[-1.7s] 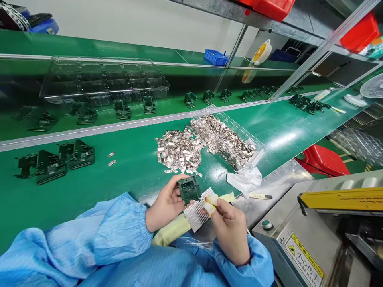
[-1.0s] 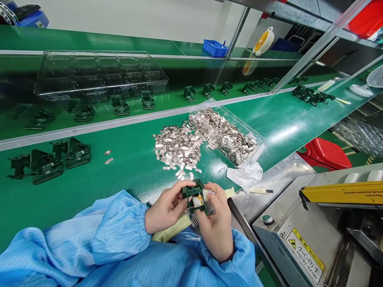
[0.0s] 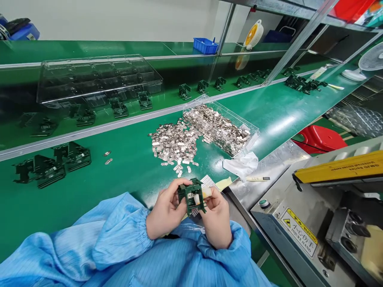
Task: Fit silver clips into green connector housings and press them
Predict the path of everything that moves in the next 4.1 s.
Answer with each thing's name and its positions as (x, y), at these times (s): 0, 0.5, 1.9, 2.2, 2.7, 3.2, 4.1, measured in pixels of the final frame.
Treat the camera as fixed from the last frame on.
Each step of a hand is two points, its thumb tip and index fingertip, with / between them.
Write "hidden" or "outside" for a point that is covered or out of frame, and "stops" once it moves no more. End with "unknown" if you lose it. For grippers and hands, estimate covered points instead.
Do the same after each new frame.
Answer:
green connector housing: (192, 197) (197, 180) (212, 185) (212, 184) (208, 183) (211, 190) outside
left hand: (191, 200)/(193, 187) (202, 187)/(196, 174) (214, 192)/(211, 176) (214, 190)/(211, 175) (210, 186)/(206, 174) (208, 191)/(210, 179) outside
right hand: (192, 197)/(200, 199) (225, 209)/(218, 207) (204, 212)/(198, 217) (203, 214)/(201, 220) (227, 208)/(219, 203) (216, 195)/(213, 192) outside

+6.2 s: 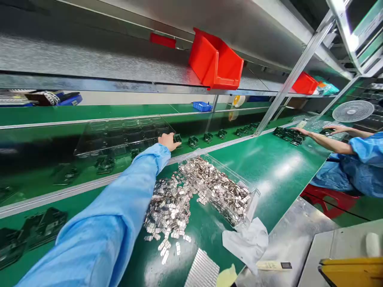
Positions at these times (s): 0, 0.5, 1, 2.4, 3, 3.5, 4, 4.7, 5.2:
green connector housing: (156, 152) (160, 144) (111, 271) outside outside outside (198, 278) outside outside
left hand: (182, 144)/(175, 136) (171, 146)/(163, 139) outside/(122, 241) outside/(185, 272) outside/(185, 278) outside outside/(196, 262) outside/(208, 266) outside/(212, 271)

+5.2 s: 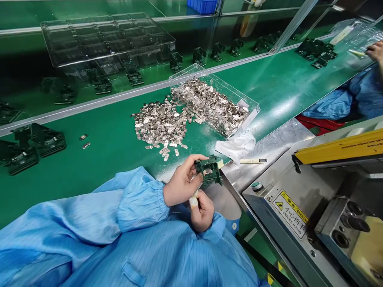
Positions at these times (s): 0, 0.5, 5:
green connector housing: (135, 76) (135, 76) (148, 65)
left hand: (207, 174)/(207, 161) (206, 173)/(205, 158) (159, 64)/(148, 52)
right hand: (192, 200)/(189, 205) (196, 201)/(193, 199) (205, 130)/(200, 125)

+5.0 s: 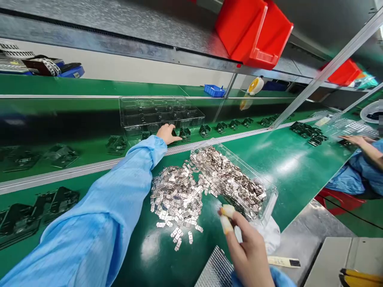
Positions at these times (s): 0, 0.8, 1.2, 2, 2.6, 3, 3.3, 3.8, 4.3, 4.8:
green connector housing: (172, 132) (120, 251) (141, 233) (195, 278) (194, 283) outside outside (218, 266) (218, 262) (214, 262)
left hand: (182, 136)/(175, 126) (114, 272)/(118, 219) (144, 255)/(137, 223) outside/(200, 273) outside/(196, 266) outside/(197, 284) outside outside/(221, 258) (220, 281)/(221, 254) (219, 286)/(217, 255)
right hand: (227, 223)/(221, 212) (180, 165)/(184, 161) (195, 221)/(187, 220) outside/(213, 278) outside outside outside outside outside outside

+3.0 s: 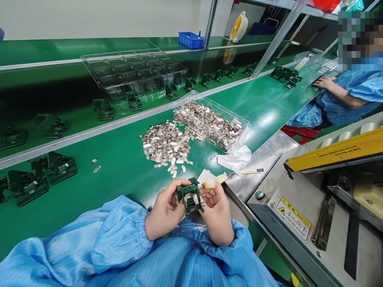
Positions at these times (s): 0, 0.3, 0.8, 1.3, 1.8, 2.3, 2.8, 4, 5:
green connector housing: hidden hidden outside outside outside outside outside outside (251, 225)
green connector housing: (190, 198) (194, 204) (206, 179) (207, 179) (204, 178) (204, 183) (209, 191) (291, 266) outside
left hand: (190, 199)/(191, 186) (196, 209)/(196, 194) (212, 184)/(206, 171) (207, 184)/(207, 171) (207, 184)/(204, 171) (205, 187)/(203, 175) (205, 194)/(207, 181) (295, 267)/(316, 241) (263, 251)/(273, 222)
right hand: (191, 198)/(202, 189) (198, 207)/(208, 198) (202, 207)/(199, 214) (202, 212)/(200, 217) (212, 218)/(213, 220) (223, 215)/(219, 214) (213, 197)/(211, 194) outside/(331, 264) outside

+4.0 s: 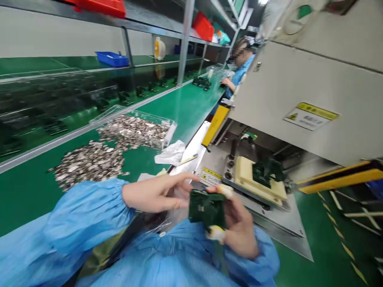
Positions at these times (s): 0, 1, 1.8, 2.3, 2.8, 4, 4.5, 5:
green connector housing: (267, 171) (190, 198) (93, 91) (93, 108) stops
green connector housing: (207, 209) (267, 172) hidden hidden hidden hidden hidden hidden
green connector housing: hidden hidden hidden (46, 101) (24, 125) (99, 186) (125, 189) (126, 193)
left hand: (191, 204)/(204, 182) (192, 211)/(199, 186) (101, 101)/(85, 87) (89, 113)/(69, 104) (63, 135)/(43, 119) (108, 195)/(93, 179) (118, 195)/(115, 180) (118, 194)/(120, 183)
right hand: (206, 231)/(215, 191) (312, 205)/(326, 193) unknown

